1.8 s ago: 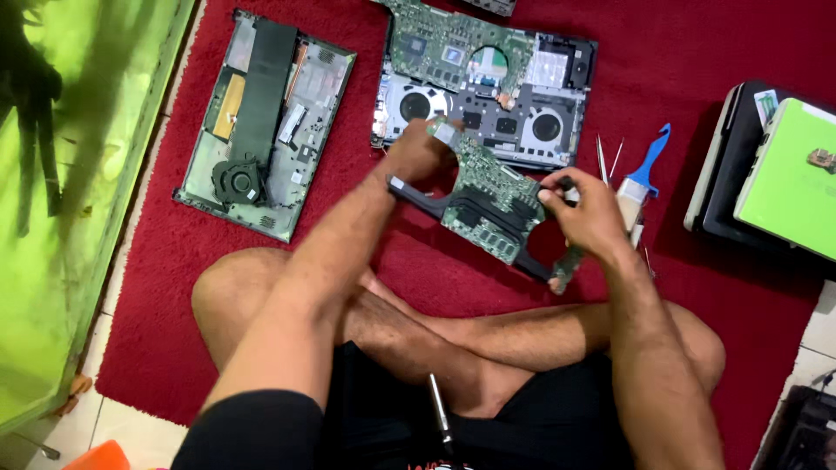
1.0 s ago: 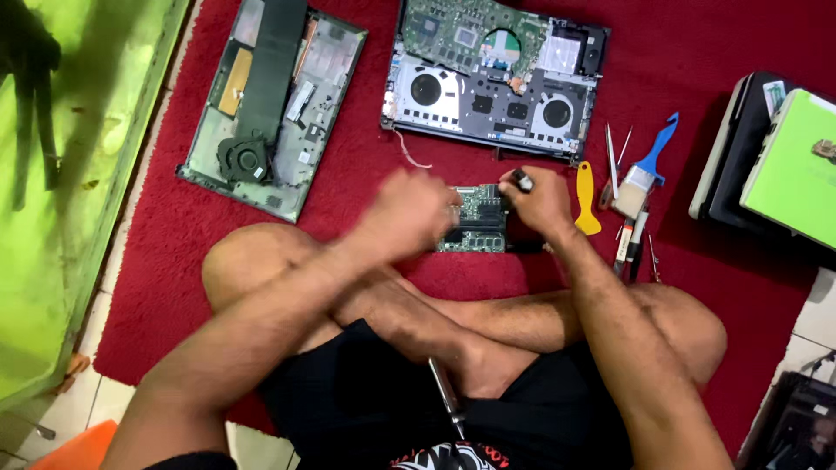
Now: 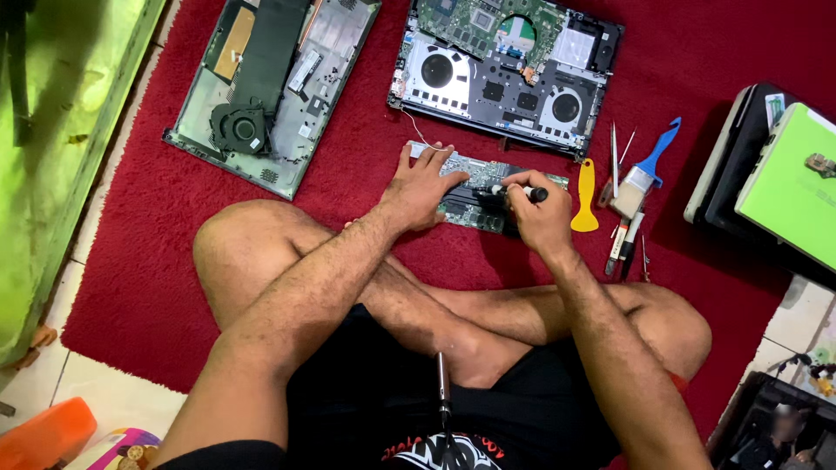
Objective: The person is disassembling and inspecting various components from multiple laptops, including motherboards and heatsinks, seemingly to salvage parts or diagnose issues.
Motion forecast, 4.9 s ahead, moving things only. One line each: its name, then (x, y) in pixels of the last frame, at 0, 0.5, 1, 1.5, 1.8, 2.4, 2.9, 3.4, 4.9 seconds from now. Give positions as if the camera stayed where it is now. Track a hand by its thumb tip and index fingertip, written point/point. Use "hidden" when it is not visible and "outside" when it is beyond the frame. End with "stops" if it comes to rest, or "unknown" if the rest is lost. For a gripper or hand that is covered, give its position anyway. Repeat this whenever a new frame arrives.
black and silver precision screwdriver: (520, 192) (515, 192) (515, 192) (508, 193) (480, 168) (483, 176) (472, 186) (479, 189) (541, 204)
left hand: (443, 220)/(467, 176) (442, 220)/(465, 176) (443, 221)/(464, 177) (448, 221)/(465, 177) (476, 191)/(476, 189) (477, 196)/(482, 188) (471, 208)/(471, 186) (470, 200)/(471, 189) (456, 181)/(446, 184)
right hand: (511, 189)/(503, 183) (505, 192)/(497, 184) (507, 191)/(500, 184) (500, 197)/(499, 182) (492, 186)/(497, 188) (491, 196)/(482, 184) (487, 198)/(484, 189) (496, 202)/(484, 187) (527, 203)/(530, 195)

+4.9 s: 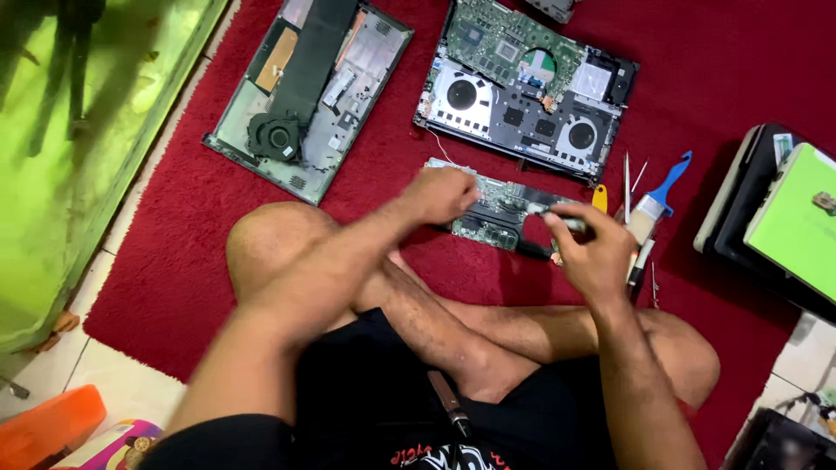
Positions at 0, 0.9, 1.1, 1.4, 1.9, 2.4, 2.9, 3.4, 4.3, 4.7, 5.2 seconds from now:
black and silver precision screwdriver: (559, 219) (536, 237) (537, 235) (529, 239) (501, 230) (494, 226) (488, 223) (481, 220) (493, 222) (492, 224) (528, 223)
left hand: (476, 195)/(466, 198) (338, 134)/(339, 130) (336, 111)/(336, 114) (415, 195)/(408, 193) (490, 240)/(498, 227) (483, 232)/(491, 225) (479, 231)/(489, 225) (473, 234)/(481, 217) (478, 228)/(483, 225) stops
right hand: (546, 219)/(549, 211) (525, 237)/(532, 215) (531, 233)/(531, 225) (520, 237)/(522, 233) (506, 233)/(507, 225) (505, 237)/(509, 235) (495, 236)/(491, 226) (484, 239)/(477, 198) (499, 234)/(500, 226) (504, 230)/(500, 227) (527, 230)/(524, 224)

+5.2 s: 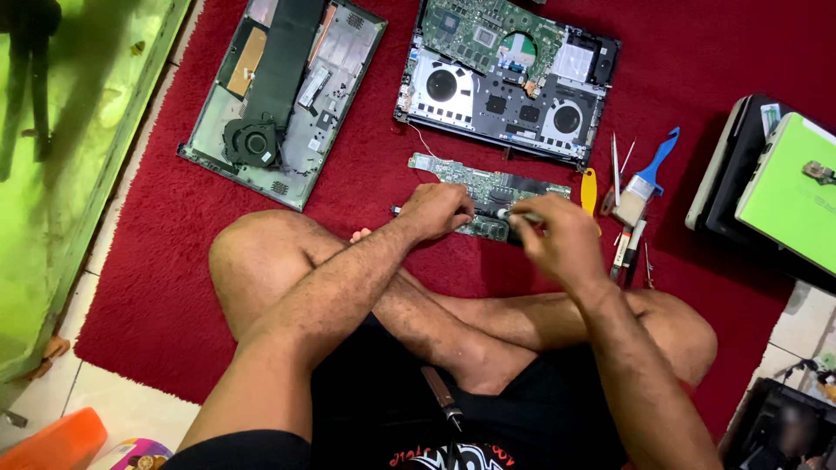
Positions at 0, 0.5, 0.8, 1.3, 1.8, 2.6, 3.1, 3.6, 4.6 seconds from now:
black and silver precision screwdriver: (517, 215) (540, 218) (534, 225) (539, 218) (522, 221) (494, 200) (475, 196) (469, 194) (457, 190)
left hand: (466, 218)/(468, 218) (468, 221)/(471, 219) (462, 209)/(462, 207) (459, 206)/(452, 206) (318, 128)/(313, 128) (340, 125)/(324, 120) (402, 171)/(401, 170) (453, 200)/(462, 188) (452, 206)/(454, 196)
right hand: (516, 222)/(513, 216) (533, 218)/(534, 211) (527, 223)/(529, 218) (537, 213)/(538, 209) (517, 216)/(519, 213) (490, 198)/(495, 194) (474, 198)/(477, 196) (467, 193)/(467, 187) (474, 195)/(465, 188)

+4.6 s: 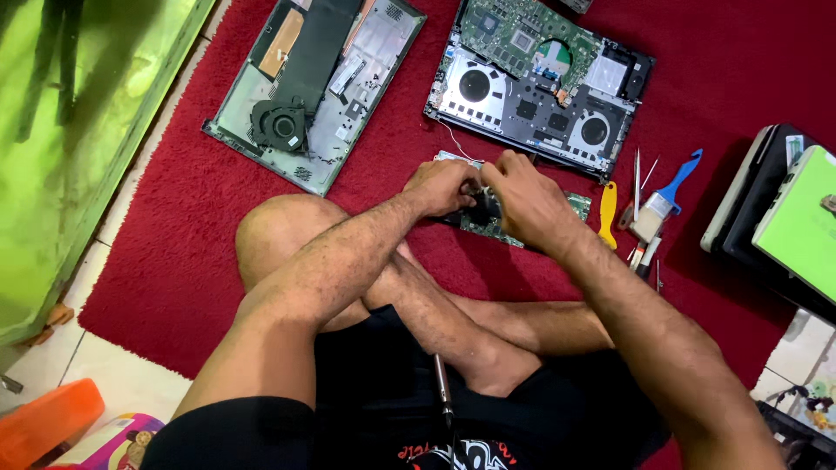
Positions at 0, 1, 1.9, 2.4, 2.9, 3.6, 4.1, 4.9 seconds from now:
black and silver precision screwdriver: (482, 187) (488, 187) (491, 215) (488, 214) (487, 211) (470, 208) (476, 210) (478, 208)
left hand: (472, 203)/(474, 193) (473, 195)/(476, 192) (434, 131)/(427, 138) (415, 103)/(408, 115) (407, 87)/(398, 92) (344, 122)/(344, 124) (343, 98)/(331, 103) (342, 113)/(339, 113)
right hand: (499, 194)/(491, 186) (499, 194)/(495, 189) (495, 218)/(497, 216) (489, 215)/(495, 215) (485, 218)/(495, 216) (488, 218)/(476, 201) (473, 211)/(486, 203) (481, 225)/(480, 201)

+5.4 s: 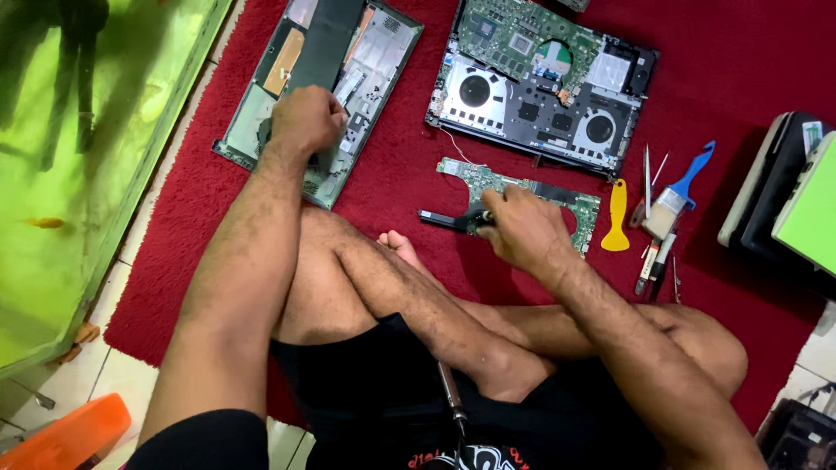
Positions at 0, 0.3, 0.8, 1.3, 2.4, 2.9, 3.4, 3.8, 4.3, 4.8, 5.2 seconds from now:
black heatsink with heat pipes: (470, 215) (470, 215) (470, 215) (470, 215) (470, 215) (470, 215) (470, 215) (490, 206) (507, 184) (523, 163) (531, 148)
black and silver precision screwdriver: (485, 215) (488, 211) (485, 217) (515, 219) (506, 267) (515, 267) stops
left hand: (345, 118)/(344, 124) (432, 199)/(424, 191) (460, 223)/(459, 217) (474, 219)/(475, 215) (346, 137)/(350, 133) (417, 168)/(416, 167) (449, 233)/(446, 212) (455, 237)/(466, 197) (488, 225)/(497, 175) (499, 199)/(500, 131) (474, 142)/(475, 135)
right hand: (484, 232)/(490, 208) (490, 218)/(496, 217) (496, 227)/(491, 218) (515, 230)/(512, 219) (527, 263)/(527, 251) (574, 244)/(576, 229) (539, 254)/(542, 236) (537, 260)/(540, 215) (565, 244)/(574, 220) (592, 232)/(607, 212) (596, 221)/(619, 199)

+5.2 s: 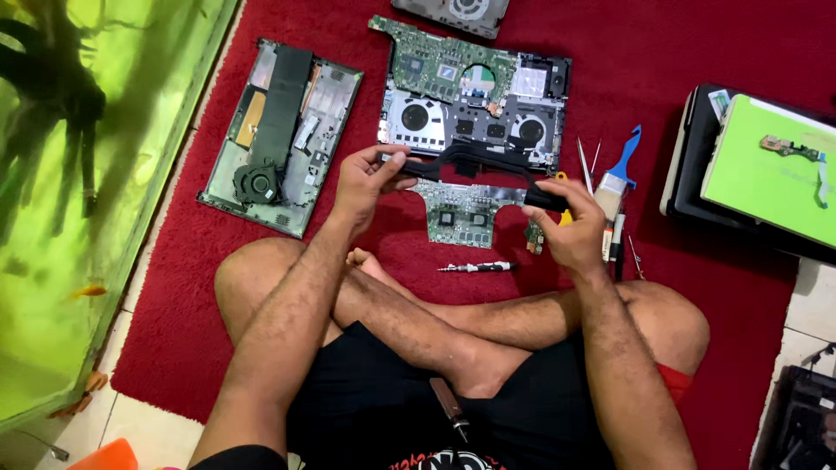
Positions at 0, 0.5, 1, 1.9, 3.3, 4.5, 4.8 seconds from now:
black heatsink with heat pipes: (475, 158) (469, 145) (473, 145) (492, 123) (481, 140) (461, 140) (436, 109)
left hand: (403, 154)/(407, 149) (390, 138)/(399, 133) (392, 131)/(403, 129) (412, 212)/(407, 226) (416, 179)/(414, 198) (367, 136)/(383, 139) (324, 120)/(347, 121)
right hand: (525, 206)/(539, 183) (562, 184)/(551, 190) (564, 174)/(551, 180) (584, 168)/(568, 173) (572, 174)/(560, 179) (558, 177)/(535, 184) (520, 224)/(520, 191)

